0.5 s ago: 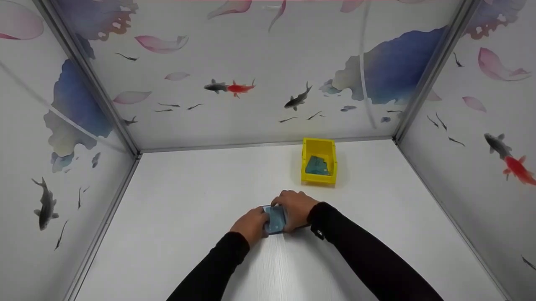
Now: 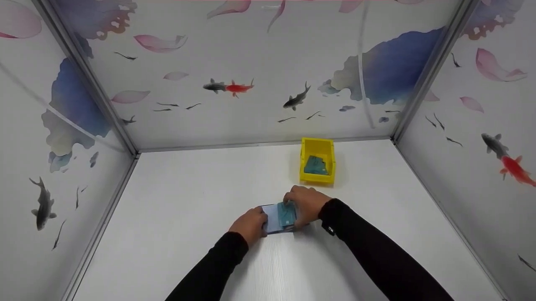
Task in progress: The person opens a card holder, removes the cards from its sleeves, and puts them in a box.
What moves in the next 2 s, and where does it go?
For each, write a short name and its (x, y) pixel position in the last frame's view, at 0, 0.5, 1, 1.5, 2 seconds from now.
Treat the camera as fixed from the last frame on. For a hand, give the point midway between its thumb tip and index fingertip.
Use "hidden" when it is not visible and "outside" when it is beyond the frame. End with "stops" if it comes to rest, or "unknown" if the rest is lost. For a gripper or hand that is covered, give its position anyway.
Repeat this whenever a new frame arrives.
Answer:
teal card: (286, 214) (310, 172) (319, 163) (315, 165) (315, 165)
right hand: (293, 215) (315, 180) (325, 164) stops

